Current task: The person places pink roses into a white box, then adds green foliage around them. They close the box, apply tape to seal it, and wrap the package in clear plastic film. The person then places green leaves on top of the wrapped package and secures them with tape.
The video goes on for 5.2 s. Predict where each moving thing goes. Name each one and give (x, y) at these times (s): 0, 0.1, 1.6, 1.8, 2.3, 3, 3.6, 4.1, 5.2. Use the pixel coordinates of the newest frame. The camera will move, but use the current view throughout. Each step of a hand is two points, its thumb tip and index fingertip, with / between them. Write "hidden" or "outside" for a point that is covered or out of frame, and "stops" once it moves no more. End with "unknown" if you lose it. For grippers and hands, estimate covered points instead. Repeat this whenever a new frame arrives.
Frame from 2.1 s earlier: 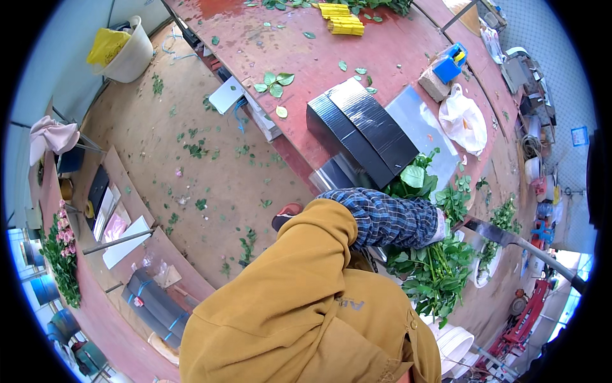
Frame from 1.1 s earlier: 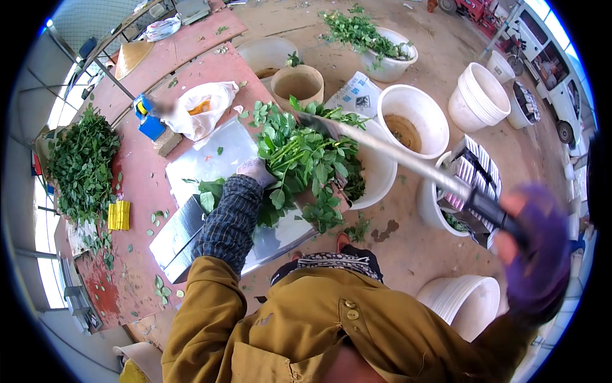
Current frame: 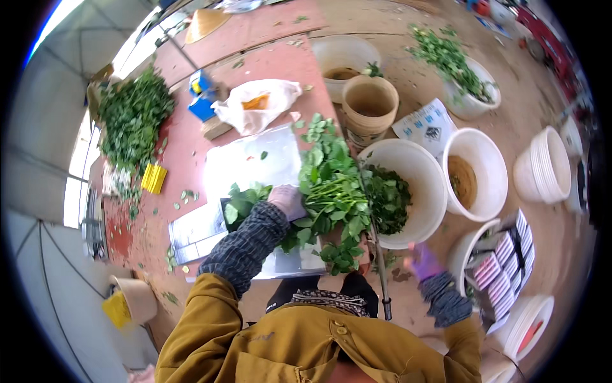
leafy rose bouquet in black cardboard sleeve: (268, 211) (263, 211) (259, 215) (258, 203) (240, 230) (229, 235) (240, 257) (241, 187) (254, 213)
yellow rubber band: hidden hidden (284, 190) (294, 199) (330, 236) (286, 212) (283, 215) (237, 245) (341, 184)
left hand: (302, 204)/(295, 195) (300, 209)/(294, 203) (303, 208)/(301, 201) (283, 208)/(276, 194) (239, 259)/(241, 236) (219, 256)/(226, 227) (224, 260)/(234, 235) (255, 192)/(249, 174) (273, 214)/(264, 200)
right hand: (395, 268)/(398, 253) (392, 211)/(391, 200) (286, 180)/(288, 177) (370, 328)/(357, 321) (349, 247)/(329, 217) (274, 233)/(268, 199) (282, 230)/(266, 197) (216, 293)/(208, 288) (337, 158)/(342, 158)

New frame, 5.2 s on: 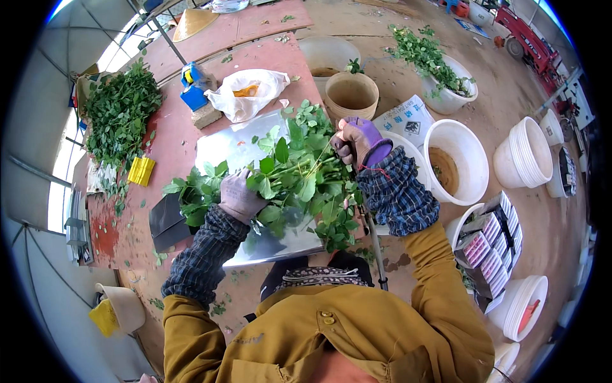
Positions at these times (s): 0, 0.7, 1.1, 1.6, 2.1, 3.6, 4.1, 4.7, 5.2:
leafy rose bouquet in black cardboard sleeve: (253, 190) (257, 186) (290, 175) (275, 184) (316, 166) (263, 203) stops
clear plastic wrapping sheet: (244, 163) (244, 163) (244, 163) (244, 163) (219, 235) (230, 271) (227, 273) (257, 247) (239, 273)
left hand: (273, 189)/(264, 175) (288, 182)/(278, 170) (343, 170)/(337, 161) (239, 254)/(232, 246) (239, 266)/(237, 262) (259, 314)/(251, 295) (239, 300)/(252, 290) (262, 265)/(264, 256) (254, 295)/(258, 285)
right hand: (338, 129)/(343, 128) (381, 149)/(379, 142) (390, 207)/(388, 204) (296, 139)/(282, 135) (312, 145)/(303, 140) (256, 302)/(261, 300) (258, 300)/(260, 297) (267, 290)/(267, 281) (260, 298)/(263, 295)

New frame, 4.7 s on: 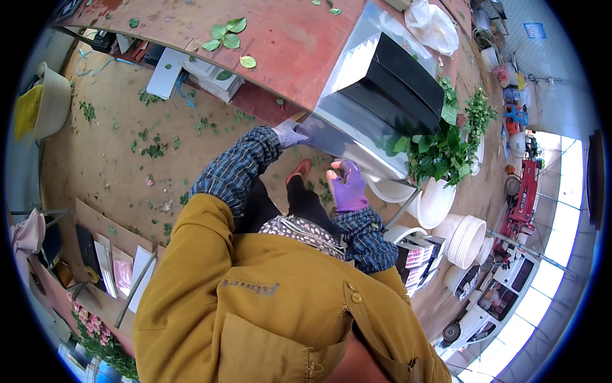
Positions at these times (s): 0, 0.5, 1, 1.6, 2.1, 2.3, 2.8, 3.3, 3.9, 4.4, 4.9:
clear plastic wrapping sheet: (359, 129) (355, 144) (355, 146) (357, 142) (367, 143) (355, 142) (355, 140) (371, 118) (385, 146) (390, 152) (393, 145)
left hand: (310, 143)/(309, 134) (296, 170)/(305, 161) (299, 165)/(302, 161) (285, 144)/(294, 116) (317, 159)/(324, 150) (308, 157)/(299, 136) (322, 173)/(327, 168) (279, 154)/(276, 143) (344, 147)/(351, 139) (310, 159)/(318, 153) (325, 154)/(334, 148)
right hand: (327, 175)/(334, 166) (304, 177)/(315, 177) (305, 174)/(314, 174) (325, 171)/(333, 169) (345, 183)/(347, 173) (343, 177)/(348, 172) (371, 160)/(375, 157) (408, 108)/(413, 105) (375, 187)/(381, 178) (389, 207)/(393, 201) (417, 198)/(422, 189)

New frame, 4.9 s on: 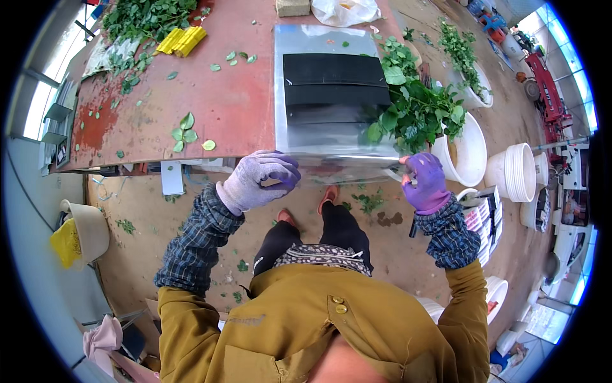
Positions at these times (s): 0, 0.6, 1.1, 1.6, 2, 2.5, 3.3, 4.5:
leafy rose bouquet in black cardboard sleeve: (368, 96) (368, 96) (368, 96) (368, 96) (368, 96) (368, 96) (368, 96) (346, 89)
clear plastic wrapping sheet: (337, 148) (341, 89) (337, 78) (332, 83) (327, 65) (324, 60) (315, 68) (322, 90)
left hand: (288, 189)/(291, 181) (274, 76)/(278, 69) (281, 70)/(274, 70) (278, 76)/(270, 77) (282, 83)/(275, 82) (285, 80)/(280, 81) (283, 76)/(277, 75) (269, 120)/(288, 125)
right hand: (411, 174)/(409, 164) (416, 92)/(417, 91) (407, 83)/(409, 85) (400, 86)/(405, 88) (356, 3)/(359, 8) outside (268, 27)/(270, 30) (328, 68)/(319, 60)

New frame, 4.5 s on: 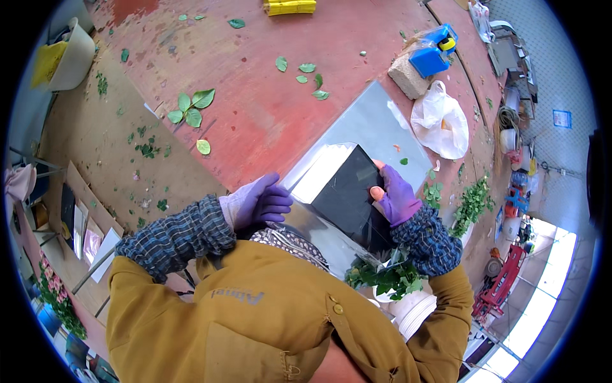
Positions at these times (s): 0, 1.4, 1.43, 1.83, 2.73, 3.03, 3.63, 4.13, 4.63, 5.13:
leafy rose bouquet in black cardboard sleeve: (361, 211) (370, 233) stops
clear plastic wrapping sheet: (344, 196) (377, 195) (380, 199) (372, 216) (361, 204) (358, 200) (358, 206) (360, 211) (350, 208) (346, 202)
left hand: (277, 175)/(288, 194) (358, 148)/(369, 145) (353, 152)/(366, 149) (324, 171)/(339, 170) (281, 189)/(280, 179) (294, 198)/(289, 193) (296, 188)/(293, 187) (306, 185)/(291, 187) (301, 189)/(288, 188) (299, 185)/(288, 187)
right hand: (369, 188)/(372, 163) (404, 165)/(419, 124) (389, 175)/(398, 127) (418, 247)/(424, 246) (332, 217)/(342, 210) (339, 218)/(346, 209) (318, 214)/(325, 210) (313, 208)/(320, 203) (328, 253)/(345, 243) (386, 231)/(396, 222)

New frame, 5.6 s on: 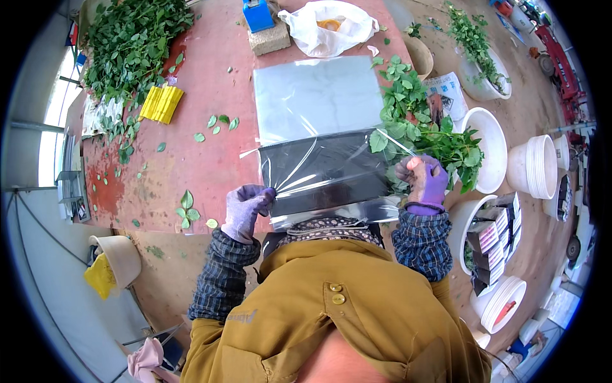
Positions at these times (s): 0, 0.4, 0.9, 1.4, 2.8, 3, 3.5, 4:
clear plastic wrapping sheet: (325, 168) (325, 173) (332, 175) (310, 170) (319, 155) (318, 153) (299, 167) (319, 172)
left hand: (271, 191)/(269, 195) (273, 193)/(271, 196) (281, 211)/(276, 214) (280, 215)/(271, 217) (287, 211)/(282, 211) (287, 212)/(282, 211) (287, 195)/(285, 197) (291, 192)/(291, 194)
right hand: (412, 160)/(412, 160) (408, 168)/(410, 170) (423, 181)/(425, 189) (305, 155)/(304, 126) (269, 10)/(274, 11) (266, 23)/(269, 26) (270, 109)/(279, 113) (314, 224)/(327, 234)

